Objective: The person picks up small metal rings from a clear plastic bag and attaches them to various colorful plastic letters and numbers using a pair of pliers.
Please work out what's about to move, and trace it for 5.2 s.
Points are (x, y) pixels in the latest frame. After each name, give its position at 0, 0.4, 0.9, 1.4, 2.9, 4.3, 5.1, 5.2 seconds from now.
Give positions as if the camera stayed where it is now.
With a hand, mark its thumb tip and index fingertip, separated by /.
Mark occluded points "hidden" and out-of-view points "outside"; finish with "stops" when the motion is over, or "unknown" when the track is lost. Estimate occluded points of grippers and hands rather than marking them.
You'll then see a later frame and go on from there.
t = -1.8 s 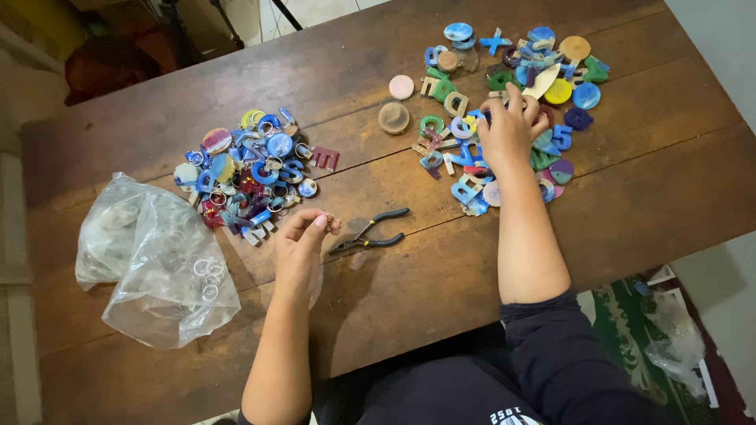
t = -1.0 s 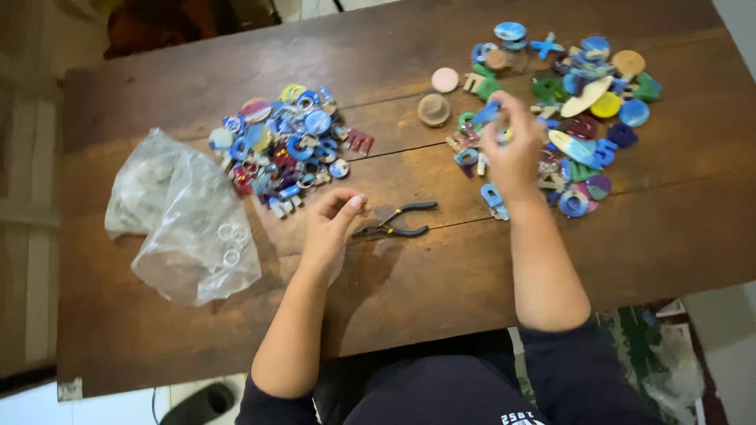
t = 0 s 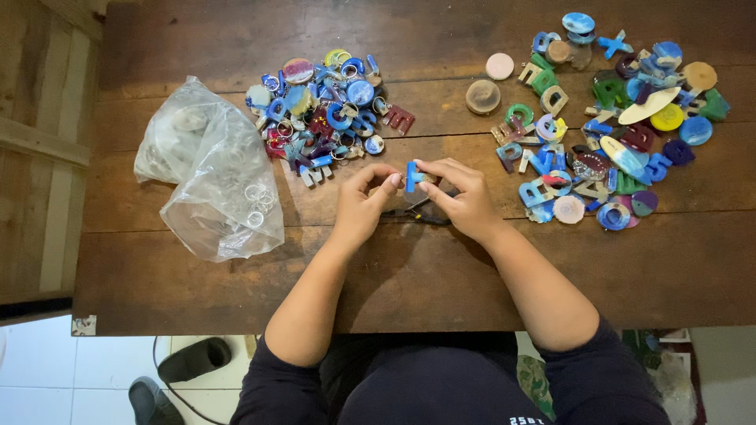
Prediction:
blue letter T charm: (415, 177) (416, 176) (407, 179) hidden (384, 205) (431, 172) (438, 185) (439, 184)
metal key ring with chain: (398, 184) (398, 185) (407, 186) (416, 188) (376, 166) (393, 180) stops
left hand: (400, 177)/(401, 174) (400, 178)/(402, 175) (398, 175)/(401, 173) (411, 186)/(413, 184) (364, 167)/(370, 164) (392, 179)/(390, 168) (386, 171)/(379, 165) (384, 171)/(378, 165)
right hand: (418, 183)/(415, 165) (422, 181)/(418, 162) (417, 185)/(419, 166) (420, 186)/(422, 184) (403, 204)/(400, 190) (440, 156)/(436, 164) (408, 187)/(408, 180) (410, 184)/(408, 179)

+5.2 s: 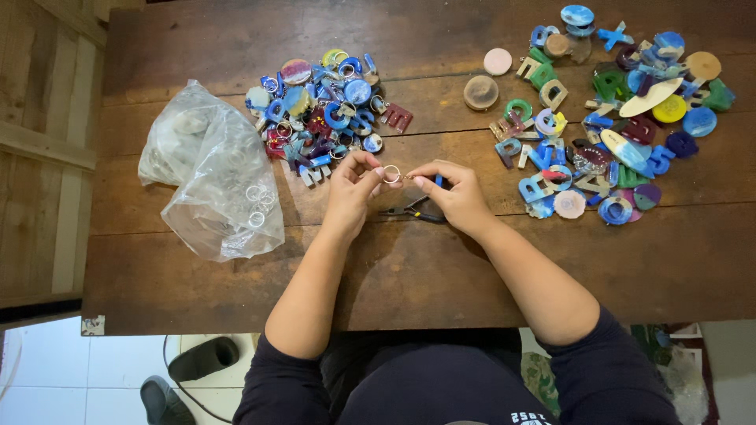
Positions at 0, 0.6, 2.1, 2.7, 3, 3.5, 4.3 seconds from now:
metal key ring with chain: (392, 175) (409, 184) (404, 186) (410, 181) (412, 178) stops
left hand: (384, 168)/(378, 162) (406, 183)/(405, 163) (398, 176)/(397, 170) (399, 179)/(397, 171) (399, 179)/(400, 167) (404, 185)/(404, 173) (408, 188)/(408, 181)
right hand: (410, 180)/(408, 175) (413, 183)/(413, 179) (409, 189)/(412, 184) (418, 178)/(418, 176) (419, 175)/(419, 174) (423, 171)/(423, 171) (423, 170)/(423, 174)

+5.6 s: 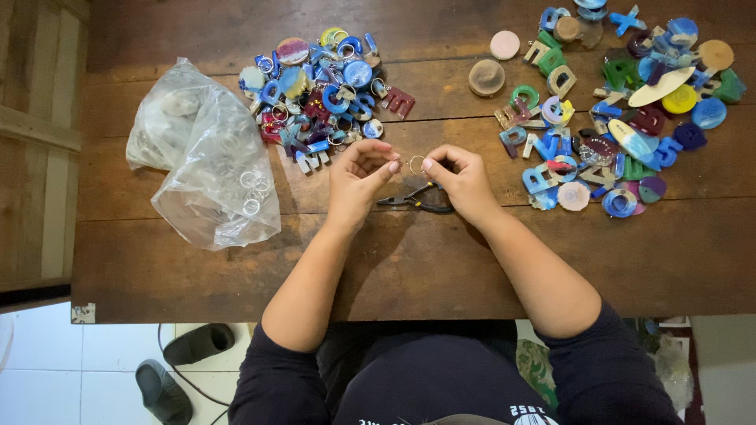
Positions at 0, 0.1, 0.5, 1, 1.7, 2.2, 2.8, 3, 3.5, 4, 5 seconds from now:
blue letter T charm: hidden hidden hidden hidden (445, 158) (445, 158) (438, 158) (442, 166) (441, 169) (437, 170) (423, 166)
metal key ring with chain: (417, 165) (418, 164) (421, 160) (418, 169) (421, 162) (420, 161) (404, 162) (410, 169) (416, 170) (412, 176) (412, 181)
left hand: (398, 163)/(387, 144) (399, 163)/(387, 145) (390, 159)/(387, 147) (415, 181)/(414, 161) (416, 175)/(418, 164) (411, 175)/(411, 163) (395, 161)/(396, 154) (402, 165)/(402, 161) (407, 172)/(409, 161) (409, 172)/(409, 169) (408, 175)/(407, 170)
right hand: (423, 162)/(422, 167) (424, 161)/(422, 165) (428, 159)/(426, 163) (422, 165)/(422, 161) (427, 160)/(428, 155) (428, 157)/(428, 152) (426, 161)/(423, 153) (419, 166)/(419, 160) (417, 168)/(419, 165) (414, 170)/(417, 167) (422, 170)/(424, 150)

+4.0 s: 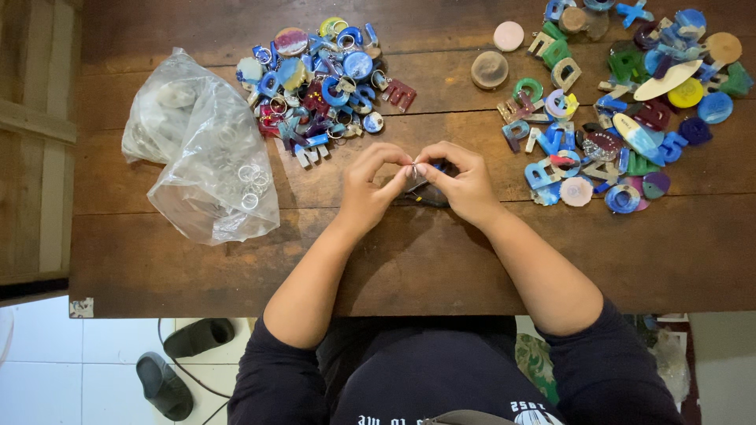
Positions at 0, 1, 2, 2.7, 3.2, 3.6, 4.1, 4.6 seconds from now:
blue letter T charm: (438, 165) (424, 160) (424, 163) (421, 166) (424, 166) (430, 158) stops
right hand: (415, 165)/(418, 162) (423, 165)/(426, 145) (416, 168)/(418, 156) (416, 168)/(416, 160) (419, 166)/(417, 161) (424, 165)/(425, 155) (429, 159)/(429, 141) (431, 158)/(432, 139)

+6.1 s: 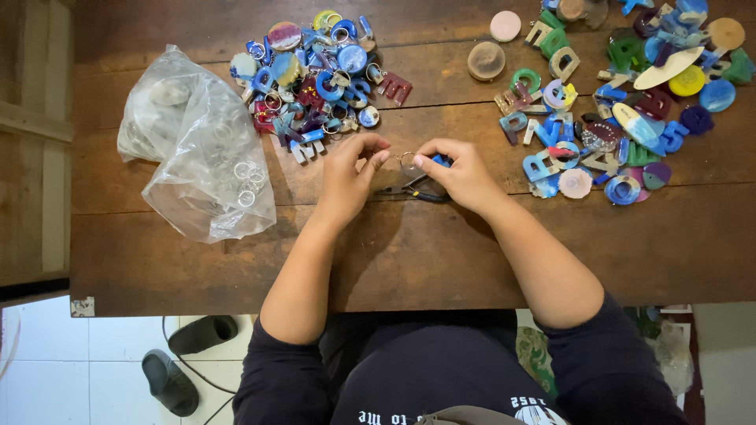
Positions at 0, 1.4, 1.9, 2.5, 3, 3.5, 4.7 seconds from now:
blue letter T charm: (439, 159) (438, 174) (435, 157) (431, 140) (450, 125) (427, 160) (424, 170)
metal key ring with chain: (409, 162) (402, 174) (406, 172) (317, 135) hidden hidden hidden
left hand: (390, 152)/(387, 144) (405, 167)/(398, 152) (407, 169)/(405, 159) (294, 123)/(294, 125) (197, 211)/(191, 211) (215, 182)/(217, 174) (235, 179)/(232, 182)
right hand: (414, 158)/(414, 159) (404, 170)/(403, 164) (407, 167)/(408, 162) (435, 140)/(432, 124) (452, 125)/(457, 112) (427, 155)/(426, 142) (422, 167)/(419, 154)

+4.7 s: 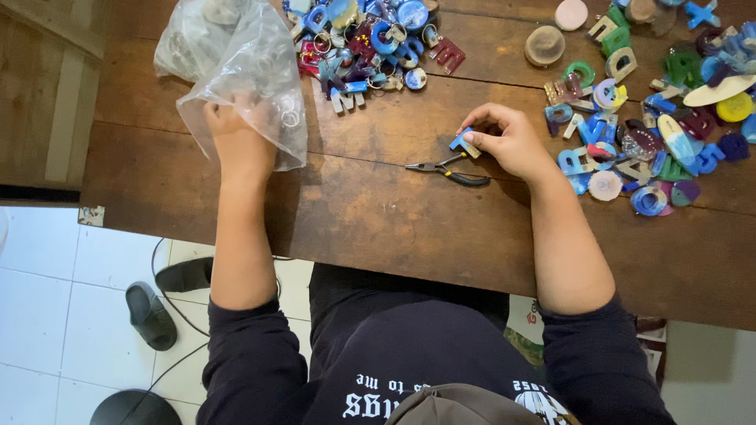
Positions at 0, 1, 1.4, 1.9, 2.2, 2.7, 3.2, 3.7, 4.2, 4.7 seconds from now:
blue letter T charm: (464, 142) (466, 136) (471, 129) stops
small bunch of metal key rings: hidden hidden (230, 107) (232, 129) (235, 127) (240, 125) hidden hidden hidden hidden
left hand: (271, 114)/(269, 116) (270, 102)/(276, 99) (259, 105)/(248, 99) (223, 131)/(217, 131) (223, 129)/(218, 129) (233, 127)/(224, 126) (280, 92)/(277, 88) (293, 99)/(290, 96) (273, 95)/(268, 92) (255, 91)/(246, 95)
right hand: (463, 138)/(463, 125) (466, 134)/(465, 122) (474, 123)/(473, 114) stops

